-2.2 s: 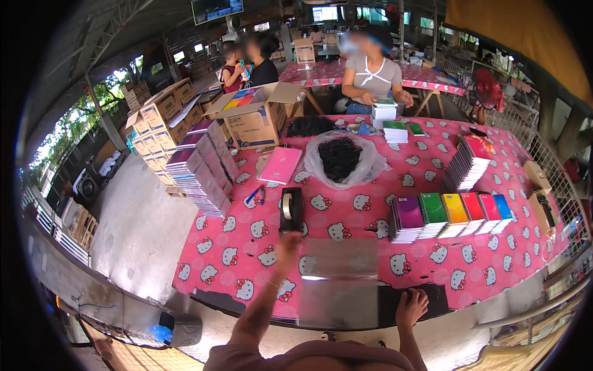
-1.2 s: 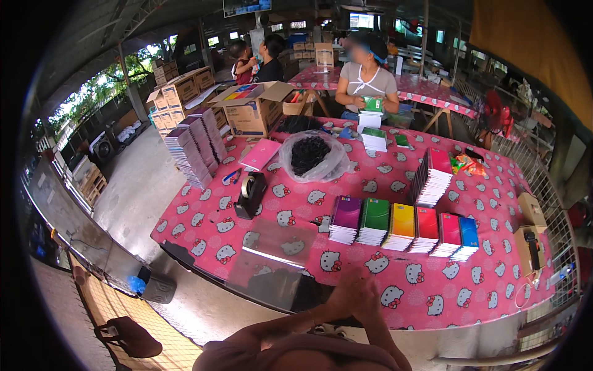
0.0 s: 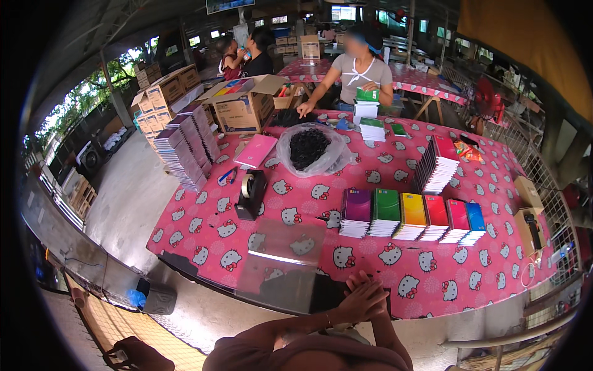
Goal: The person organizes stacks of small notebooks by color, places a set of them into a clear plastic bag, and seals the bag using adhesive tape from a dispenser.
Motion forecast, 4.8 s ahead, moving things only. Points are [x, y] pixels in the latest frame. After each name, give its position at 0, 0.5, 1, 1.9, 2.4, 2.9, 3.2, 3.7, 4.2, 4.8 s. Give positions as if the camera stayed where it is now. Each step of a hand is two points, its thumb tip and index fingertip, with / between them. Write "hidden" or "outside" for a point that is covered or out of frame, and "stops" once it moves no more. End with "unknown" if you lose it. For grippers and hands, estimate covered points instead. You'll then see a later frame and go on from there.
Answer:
blue notebook: [475, 217] [475, 217] [475, 217] [475, 217] [475, 217] [477, 256] [434, 293] [436, 300] stops
pink notebook: [458, 214] [458, 214] [458, 214] [458, 214] [458, 214] [483, 241] [443, 293] [461, 292] [461, 292] hidden
red notebook: [435, 210] [435, 210] [435, 210] [435, 210] [435, 210] [435, 210] [435, 210] [450, 217] [466, 277] [466, 277]
yellow notebook: [413, 209] [413, 209] [413, 209] [413, 209] [413, 209] [413, 209] [413, 209] [421, 210] [423, 289] [423, 289]
left hand: [381, 310]/[388, 292] [383, 309]/[389, 291] [382, 309]/[388, 291] [430, 316]/[437, 297] [456, 243]/[459, 221] [471, 232]/[470, 225] [440, 272]/[431, 273] [411, 225]/[414, 212] [421, 259]/[416, 253] [392, 215]/[394, 204]
right hand: [382, 281]/[364, 271] [383, 280]/[364, 271] [382, 280]/[363, 271] [429, 285]/[413, 278] [467, 240]/[478, 220] [480, 255]/[484, 250] [437, 279]/[432, 274] [438, 239]/[436, 230] [437, 249]/[437, 237] [414, 227]/[413, 218]

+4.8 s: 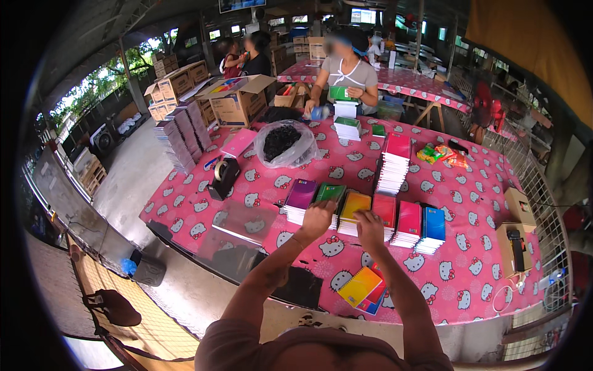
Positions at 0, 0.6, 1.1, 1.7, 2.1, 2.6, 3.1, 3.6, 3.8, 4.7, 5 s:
green notebook: [329, 195] [340, 204] [360, 291] [366, 289] [355, 293] [355, 293] [355, 293] [355, 293] [355, 293] hidden hidden
yellow notebook: [355, 207] [377, 232] [379, 283] [379, 275] [381, 287] hidden hidden hidden hidden hidden hidden
red notebook: [384, 210] [384, 210] [384, 210] [384, 210] [385, 209] [386, 251] [369, 285] [366, 280] [366, 280] hidden hidden
pink notebook: [409, 217] [409, 217] [409, 217] [409, 217] [412, 216] [369, 291] hidden hidden hidden hidden hidden
purple notebook: [301, 193] [301, 193] [301, 193] [301, 193] [301, 193] [301, 193] [301, 193] [287, 216] [271, 207] [370, 283] [354, 283]
green notebook: hidden hidden [329, 197] [329, 197] [329, 197] [329, 197] [329, 197] [332, 196] [330, 212] [381, 267] [369, 267]
left hand: [333, 207]/[335, 196] [321, 210]/[328, 198] [366, 276]/[366, 268] [364, 285]/[363, 264] [383, 226]/[389, 216] [370, 244]/[371, 238] [320, 221]/[318, 204] [271, 205]/[279, 194] [255, 209]/[257, 196] [368, 282]/[362, 266] [354, 280]/[358, 265]
right hand: [358, 223]/[357, 213] [391, 229]/[389, 227] [391, 264]/[388, 259] [378, 285]/[391, 273] [404, 235]/[408, 222] [387, 289]/[379, 278] [387, 275]/[392, 265] [323, 215]/[321, 203] [350, 220]/[348, 212] [374, 278]/[385, 271] [359, 281]/[376, 271]

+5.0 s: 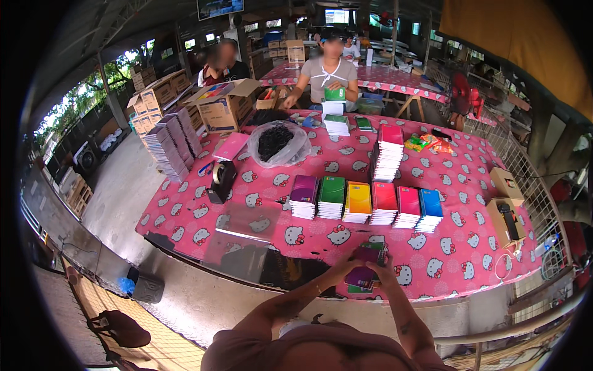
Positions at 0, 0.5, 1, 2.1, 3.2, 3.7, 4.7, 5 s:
blue notebook: hidden hidden hidden hidden [238, 235] [249, 228] stops
purple notebook: [362, 268] [330, 268] [313, 250] hidden hidden hidden hidden hidden
left hand: [363, 265]/[363, 250] [312, 282]/[318, 261] [308, 274]/[302, 240] [315, 282]/[317, 244] [237, 224]/[233, 227] [248, 218]/[242, 225] [231, 260]/[229, 256] [230, 263]/[231, 259]
right hand: [368, 264]/[381, 253] [346, 263]/[341, 258] [300, 267]/[323, 249] [302, 269]/[316, 254] [265, 256]/[271, 234] [271, 246]/[277, 225] [261, 272]/[260, 268] [266, 266]/[267, 263]

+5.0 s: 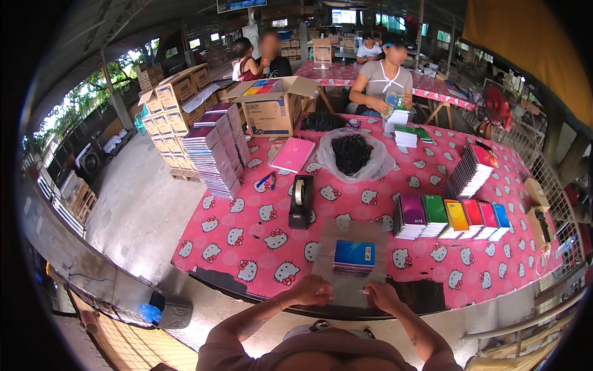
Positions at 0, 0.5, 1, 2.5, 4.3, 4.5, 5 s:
clear plastic wrapper: [350, 263] [350, 259] [355, 249] [355, 253] [356, 255] [353, 255] [360, 255]
left hand: [327, 297]/[327, 292] [322, 255]/[323, 252] [351, 225]/[350, 222] [348, 255]/[351, 253] [348, 264]/[338, 255] [354, 274]/[352, 260] [311, 236]/[307, 229]
right hand: [367, 292]/[367, 289] [379, 273]/[382, 263] [342, 281]/[345, 264] [342, 277]/[348, 257] [351, 268]/[355, 254] [352, 252]/[354, 238] [366, 246]/[363, 236]

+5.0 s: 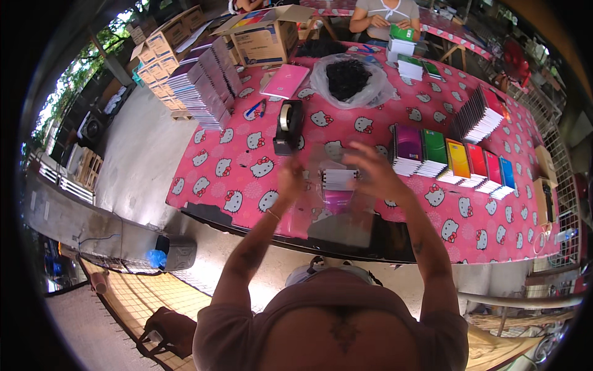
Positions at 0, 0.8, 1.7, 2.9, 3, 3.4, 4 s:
left hand: [299, 163]/[295, 156] [301, 163]/[305, 155] [337, 173]/[347, 168] [333, 181]/[335, 161] [337, 179]/[335, 158] [281, 135]/[281, 136] [335, 172]/[334, 164]
right hand: [352, 177]/[350, 165] [323, 189]/[329, 172] [343, 207]/[339, 186] [343, 178]/[345, 164] [346, 177]/[350, 163] stops

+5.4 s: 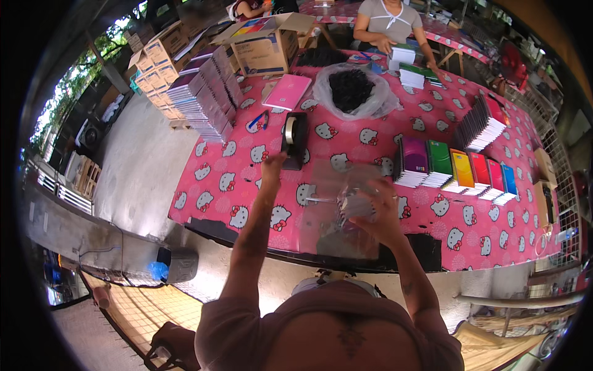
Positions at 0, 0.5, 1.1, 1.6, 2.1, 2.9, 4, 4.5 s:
purple notebook: [356, 210] [356, 214] [356, 218] [356, 221] [351, 221] [351, 224] [355, 219] [351, 217]
clear plastic wrapper: [357, 200] [351, 203] [357, 207] [356, 206] [350, 214] [352, 217] [353, 209] [351, 208]
left hand: [283, 157]/[285, 158] [338, 202]/[342, 194] [344, 201]/[347, 195] [348, 189]/[342, 165] [344, 209]/[349, 195] [348, 213]/[350, 202] [282, 152]/[282, 152] [344, 189]/[341, 184]
right hand: [353, 220]/[362, 196] [337, 219]/[340, 203] [370, 216]/[370, 197] [362, 208]/[362, 190] [355, 212]/[353, 194] [358, 213]/[357, 203] [357, 201]/[359, 188] [358, 201]/[360, 188]

